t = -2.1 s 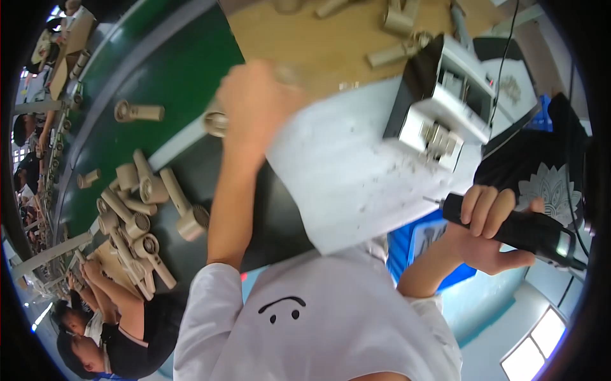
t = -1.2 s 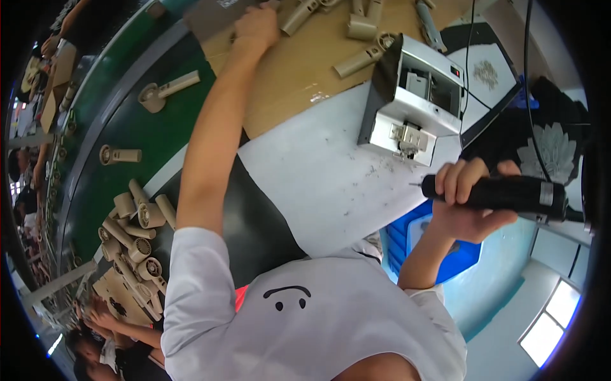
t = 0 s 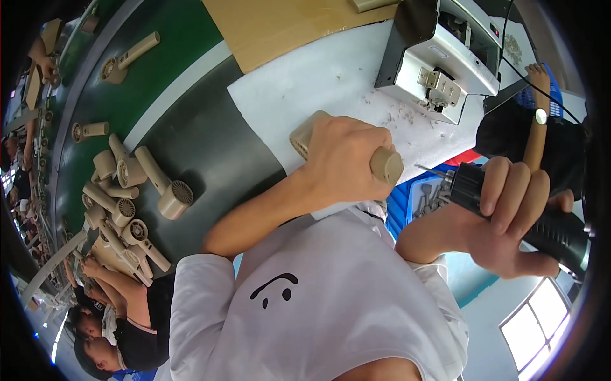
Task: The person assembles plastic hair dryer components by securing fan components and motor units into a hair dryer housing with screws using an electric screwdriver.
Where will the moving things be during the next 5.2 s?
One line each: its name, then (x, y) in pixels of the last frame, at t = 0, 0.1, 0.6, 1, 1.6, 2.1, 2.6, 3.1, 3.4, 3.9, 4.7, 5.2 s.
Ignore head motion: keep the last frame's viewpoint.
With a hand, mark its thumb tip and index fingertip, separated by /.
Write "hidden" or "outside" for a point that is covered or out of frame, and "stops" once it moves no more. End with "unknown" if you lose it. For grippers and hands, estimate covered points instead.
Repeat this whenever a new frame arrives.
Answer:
black electric screwdriver: (516, 213) (513, 222) (496, 212) (518, 132) (504, 128) (504, 189) (503, 167) (539, 190) (535, 194) (527, 123) (508, 230) (500, 206)
beige hair dryer housing: (339, 148) (339, 150) (335, 152) (338, 148) (340, 136) (337, 131) (331, 115) (122, 66) stops
beige hair dryer housing: outside outside outside outside outside outside outside outside outside (318, 73) (322, 138) (323, 143)
left hand: (385, 153)/(368, 160) (384, 163)/(375, 160) (385, 170)/(378, 162) (386, 159)/(368, 162) (387, 149)/(368, 152) (388, 146)/(366, 148) (376, 129)/(359, 124) outside outside (369, 75)/(328, 87) (382, 149)/(370, 150) (384, 159)/(379, 156)
right hand: (550, 283)/(567, 205) (539, 300)/(566, 220) (522, 310)/(558, 219) (558, 201)/(554, 121) (550, 165)/(532, 98) (549, 271)/(555, 172) (551, 247)/(553, 142) (543, 226)/(545, 152) (548, 229)/(547, 154) (546, 162)/(528, 87) (538, 302)/(566, 215) (530, 301)/(561, 192)

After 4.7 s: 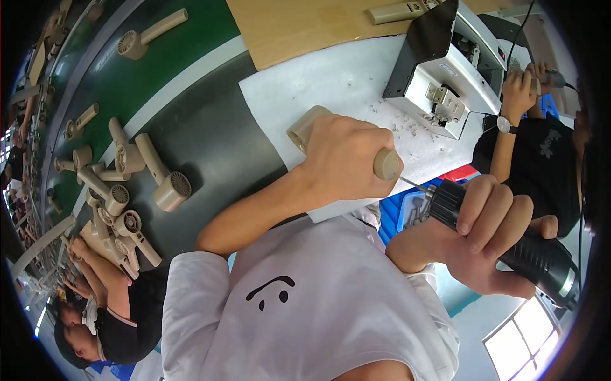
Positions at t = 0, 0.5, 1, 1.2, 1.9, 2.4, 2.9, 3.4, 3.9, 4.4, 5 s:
black electric screwdriver: (501, 238) (496, 216) (513, 128) (506, 116) (504, 190) (492, 180) (520, 192) (521, 154) (489, 168) (511, 204) (520, 200)
beige hair dryer housing: (338, 143) (337, 148) (337, 137) (338, 136) (340, 135) (337, 133) outside (149, 54) stops
beige hair dryer housing: outside outside outside outside outside outside outside outside outside outside (337, 12)
left hand: (388, 157)/(377, 158) (388, 168)/(384, 164) (383, 149)/(369, 153) (383, 146)/(368, 150) (384, 142)/(371, 146) (388, 150)/(378, 143) outside unknown
right hand: (527, 302)/(553, 227) (520, 300)/(549, 207) (543, 177)/(533, 106) (533, 132)/(510, 81) (541, 255)/(545, 168) (532, 251)/(540, 157) (530, 218)/(528, 163) (512, 146)/(493, 107) (502, 175)/(477, 167) (515, 227)/(506, 179) (528, 231)/(518, 171)

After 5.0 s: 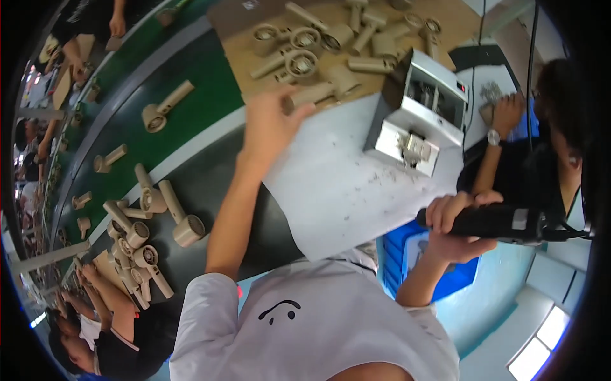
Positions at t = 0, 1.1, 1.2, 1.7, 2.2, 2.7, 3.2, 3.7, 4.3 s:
black electric screwdriver: (487, 222) (472, 152) (470, 164) (453, 217) (445, 206) (468, 149) (462, 204) (441, 197) (473, 173)
beige hair dryer housing: (323, 90) (324, 184) (325, 185) (334, 188) (337, 188) (334, 182) (335, 182) (336, 181) (199, 114)
left hand: (304, 110)/(294, 93) (362, 186)/(343, 197) (363, 187)/(345, 197) (369, 196)/(361, 202) (372, 202)/(371, 200) (369, 189)/(356, 194) (370, 188)/(362, 193) (370, 194)/(371, 195) (249, 101)/(245, 86)
right hand: (499, 247)/(482, 196) (504, 181)/(471, 125) (509, 198)/(481, 138) (500, 262)/(487, 196) (488, 257)/(474, 184) (507, 172)/(471, 124) (503, 234)/(488, 177) (484, 235)/(464, 172) (512, 210)/(495, 141)

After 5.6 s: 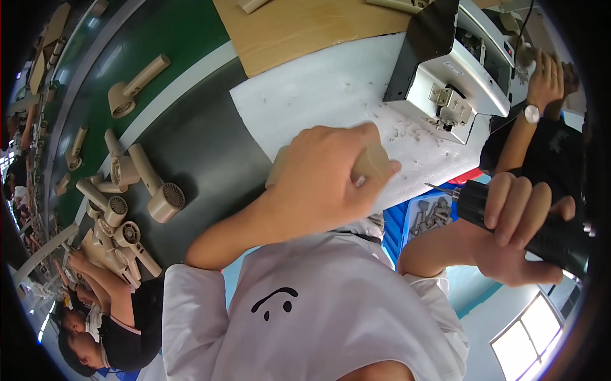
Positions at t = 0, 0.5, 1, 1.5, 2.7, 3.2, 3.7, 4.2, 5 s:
black electric screwdriver: (520, 225) (505, 227) (504, 221) (521, 147) (500, 245) (516, 234) (526, 163) (519, 132) (513, 129)
beige hair dryer housing: (325, 167) (328, 180) (331, 179) (322, 175) (336, 173) (310, 144) (164, 61) stops
beige hair dryer housing: (254, 4) hidden hidden hidden hidden hidden outside (326, 31) (338, 145)
left hand: (386, 169)/(365, 163) (389, 199)/(372, 193) (382, 193)/(369, 195) (379, 188)/(359, 195) (380, 185)/(376, 193) (350, 135)/(344, 129) outside (322, 10)/outside (393, 152)/(366, 160)
right hand: (555, 283)/(570, 196) (552, 285)/(563, 212) (540, 298)/(555, 217) (560, 215)/(548, 114) (538, 319)/(556, 233) (535, 302)/(555, 228) (553, 225)/(557, 133) (551, 185)/(532, 104) (558, 169)/(529, 101)

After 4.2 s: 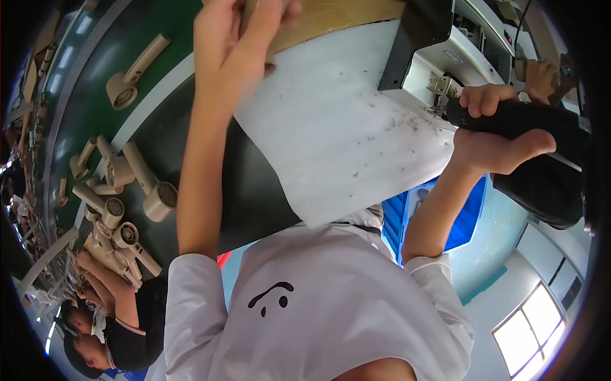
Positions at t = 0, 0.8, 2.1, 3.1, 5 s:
black electric screwdriver: (516, 124) (510, 120) (532, 146) (515, 239) hidden
beige hair dryer housing: (258, 24) (320, 142) (319, 146) (327, 145) (164, 36)
left hand: (292, 1)/outside (378, 147)/(348, 157) (374, 159)/(347, 162) (374, 154)/(361, 160) outside
right hand: (551, 181)/(530, 93) (558, 164)/(527, 90) (570, 230)/(574, 137) (540, 322)/(571, 234) (560, 200)/(563, 170)

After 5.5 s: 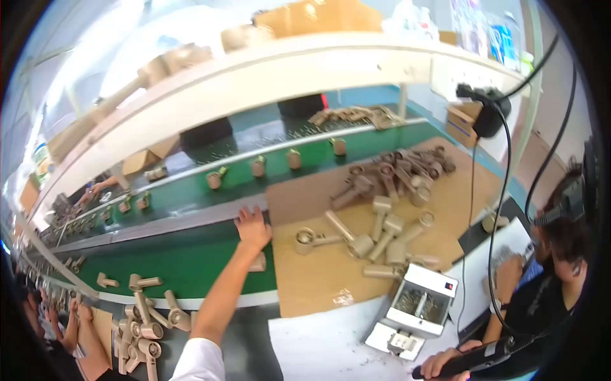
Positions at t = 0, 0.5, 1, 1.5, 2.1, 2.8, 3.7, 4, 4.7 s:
black electric screwdriver: (468, 362) (428, 365) hidden hidden hidden hidden hidden hidden hidden
left hand: (269, 225)/(257, 207) (382, 178)/(372, 155) (379, 197)/(364, 179) (337, 240)/(324, 228) (340, 285)/(326, 260) outside (323, 302)/(319, 296) (323, 302)/(319, 296) (67, 347)/(59, 342)
right hand: (471, 373)/(468, 340) (451, 371)/(436, 365) (434, 341)/(413, 348) (463, 376)/outside outside/(438, 373) (443, 375)/(426, 351) (461, 366)/(446, 343) (455, 359)/(436, 346) (447, 370)/(425, 350)

